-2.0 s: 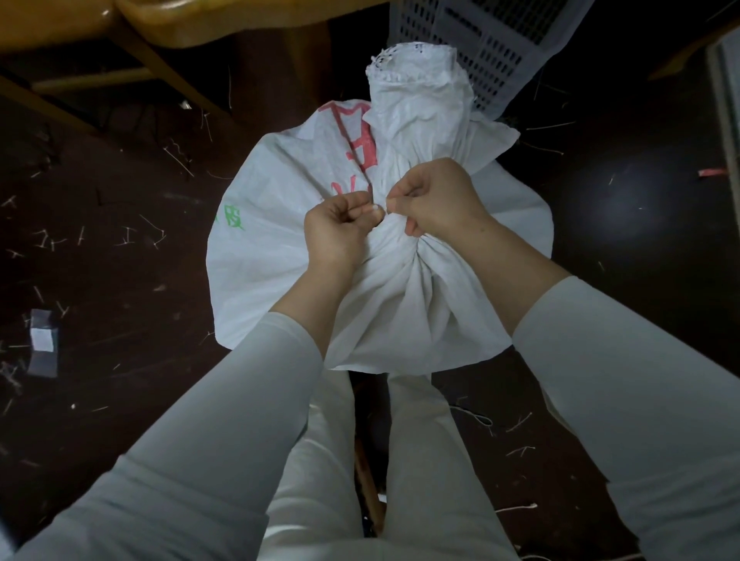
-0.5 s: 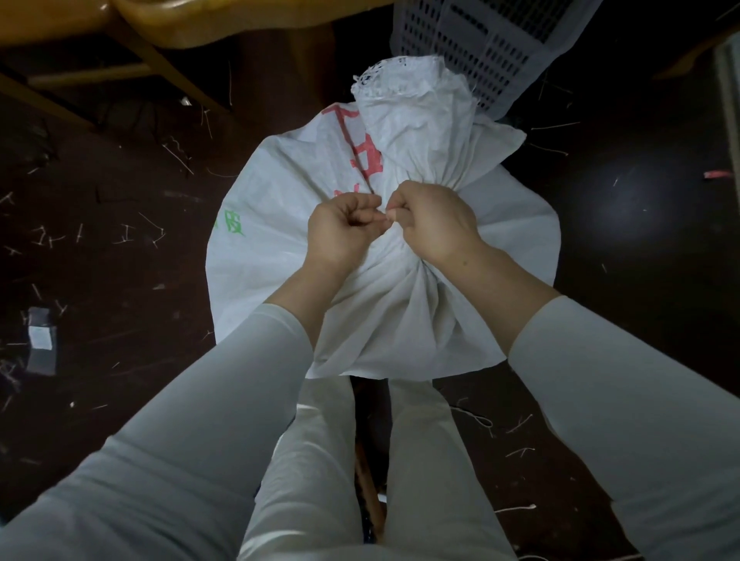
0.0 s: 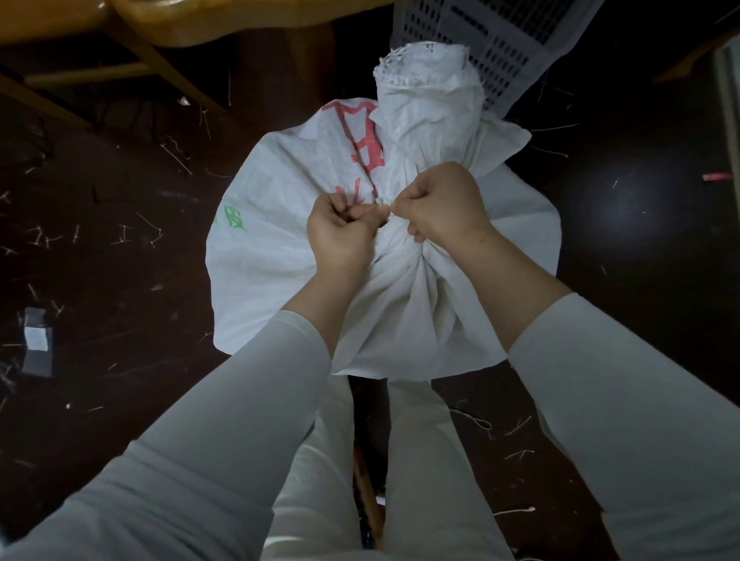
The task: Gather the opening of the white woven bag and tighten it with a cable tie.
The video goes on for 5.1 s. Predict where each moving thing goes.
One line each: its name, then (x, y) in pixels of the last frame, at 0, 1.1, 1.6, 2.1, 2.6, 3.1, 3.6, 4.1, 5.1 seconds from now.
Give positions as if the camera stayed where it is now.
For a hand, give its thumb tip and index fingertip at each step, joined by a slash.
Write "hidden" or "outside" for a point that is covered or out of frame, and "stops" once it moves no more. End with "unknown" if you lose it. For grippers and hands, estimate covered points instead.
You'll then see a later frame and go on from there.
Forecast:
white woven bag: (384, 252) (385, 241) (386, 236) (386, 236) (388, 235) (392, 235) (390, 235) (391, 243) (403, 217)
white cable tie: (391, 209) (386, 196) (388, 193) (386, 193) (395, 188) (399, 192) (397, 196) (406, 197) (445, 185)
left hand: (386, 218)/(347, 211) (379, 200)/(347, 205) (376, 193)/(358, 199) (378, 196)/(363, 201) (383, 188)/(365, 195) (389, 193)/(380, 199) (388, 189)/(371, 198) (407, 200)/(403, 191) (426, 178)/(416, 163)
right hand: (400, 205)/(398, 214) (390, 190)/(402, 192) (393, 192)/(405, 201) (394, 192)/(412, 209) (400, 185)/(401, 201) (402, 184)/(395, 198) (397, 187)/(396, 195) (405, 175)/(412, 178) (466, 182)/(468, 183)

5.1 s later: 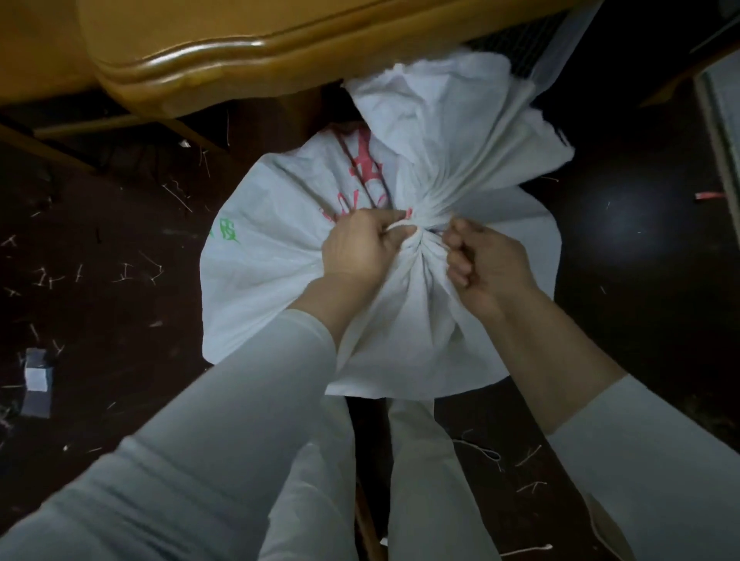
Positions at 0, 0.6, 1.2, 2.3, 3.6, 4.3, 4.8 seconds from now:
white woven bag: (391, 260) (395, 269) (392, 263) (383, 263) (378, 264) (379, 260) (409, 271)
white cable tie: (430, 229) (461, 209) (467, 230) (436, 233) (419, 233) (421, 230) (412, 227)
left hand: (411, 222)/(402, 207) (463, 189)/(443, 221) (471, 227)/(460, 221) (441, 232)/(417, 222) (423, 230)/(397, 248) (423, 222)/(418, 224) (339, 262)/(306, 231)
right hand: (451, 225)/(451, 228) (480, 191)/(479, 190) (489, 206)/(509, 202) (463, 206)/(463, 200) (422, 238)/(424, 240) (422, 235)/(429, 230) (483, 276)/(477, 238)

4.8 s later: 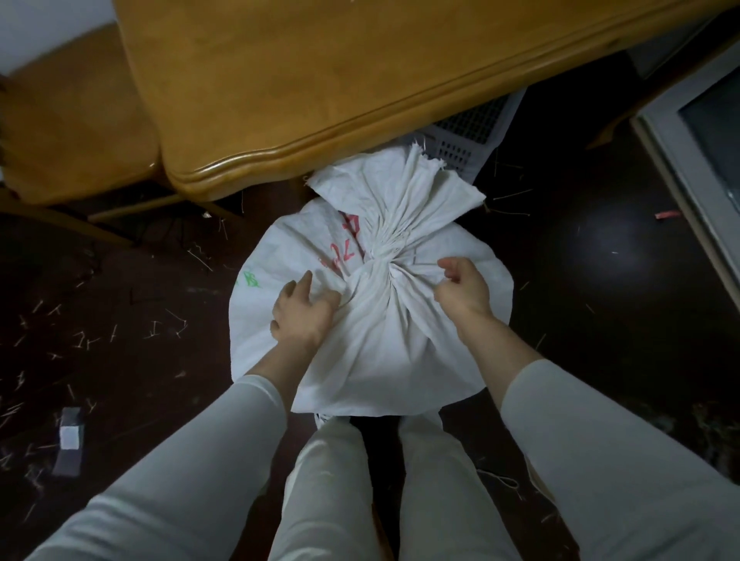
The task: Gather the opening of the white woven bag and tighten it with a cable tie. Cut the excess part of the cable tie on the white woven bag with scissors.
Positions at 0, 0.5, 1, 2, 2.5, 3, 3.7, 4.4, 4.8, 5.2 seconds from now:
white woven bag: (372, 295) (372, 295) (372, 295) (372, 295) (372, 295) (372, 295) (372, 295) (387, 287) (374, 287) (367, 291)
white cable tie: (387, 259) hidden hidden hidden hidden hidden hidden hidden (381, 244) (370, 245)
black-handled scissors: hidden outside outside outside outside outside (447, 233) (459, 283) (429, 296) (406, 293)
left hand: (334, 288)/(308, 269) (366, 207)/(360, 189) outside outside outside outside (446, 194)/(462, 198) (389, 240)/(387, 225) (369, 238)/(367, 251) (361, 237)/(357, 253)
right hand: (445, 291)/(439, 263) (454, 217)/(459, 190) outside outside outside outside/(708, 4) (458, 246)/(428, 266) (440, 290)/(439, 313) (411, 290)/(421, 331) (391, 280)/(401, 329)

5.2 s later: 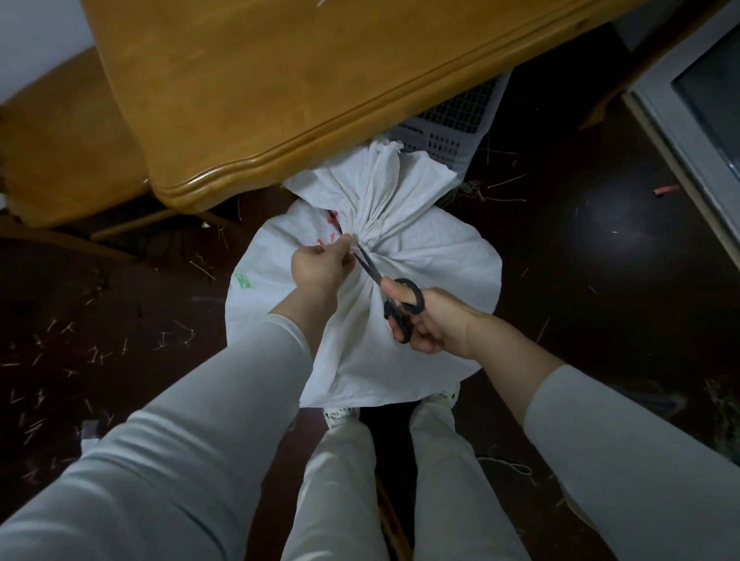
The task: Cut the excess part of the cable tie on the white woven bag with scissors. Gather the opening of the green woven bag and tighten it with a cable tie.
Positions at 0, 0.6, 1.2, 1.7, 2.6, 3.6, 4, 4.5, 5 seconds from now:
white woven bag: (361, 289) (363, 286) (379, 301) (379, 301) (379, 301) (379, 301) hidden hidden hidden
white cable tie: (356, 244) (356, 252) (370, 250) hidden hidden hidden hidden hidden hidden
black-handled scissors: (387, 289) (379, 293) (405, 343) (307, 301) outside outside hidden hidden hidden
left hand: (347, 237)/(344, 253) (346, 245)/(356, 261) (308, 274)/(316, 273) (326, 237)/(330, 268) (449, 26)/(445, 41) outside unknown
right hand: (375, 278)/(389, 325) (370, 301)/(386, 312) (381, 333)/(416, 351) (317, 259)/(349, 297) outside outside unknown

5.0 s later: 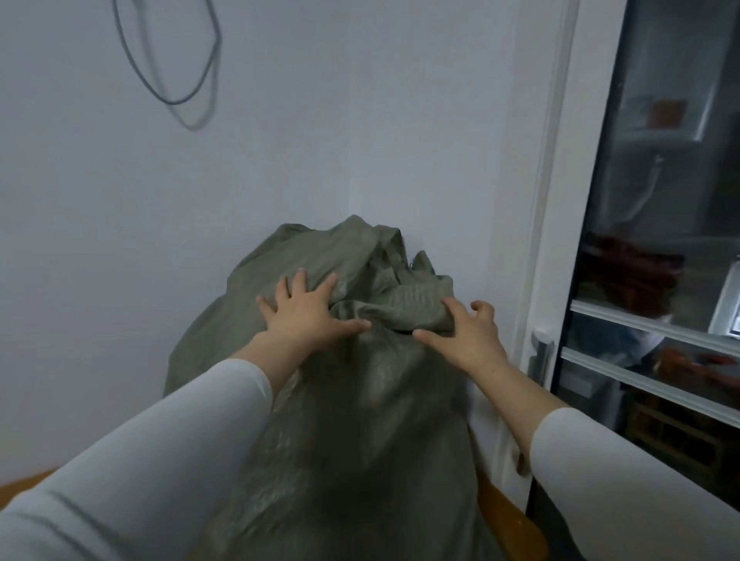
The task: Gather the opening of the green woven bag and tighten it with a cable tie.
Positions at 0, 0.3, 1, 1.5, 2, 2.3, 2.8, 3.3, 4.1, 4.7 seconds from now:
green woven bag: (341, 399) (345, 370) (326, 358) (345, 343) (342, 347) (337, 353) (352, 341) (337, 339) (346, 323) (318, 357)
left hand: (371, 324)/(334, 273) (384, 303)/(349, 242) (358, 292)/(348, 265) (390, 267)/(343, 195) (385, 263)/(374, 261) (381, 277)/(368, 271) (397, 239)/(395, 228) (386, 236)/(385, 238) (382, 212)/(373, 213) (350, 265)/(294, 222)
right hand: (415, 331)/(446, 297) (402, 300)/(427, 262) (390, 290)/(406, 294) (399, 248)/(384, 236) (437, 239)/(422, 220) (416, 271)/(405, 267) (413, 216)/(413, 215) (403, 256)/(395, 235) (417, 199)/(407, 199) (378, 251)/(376, 243)

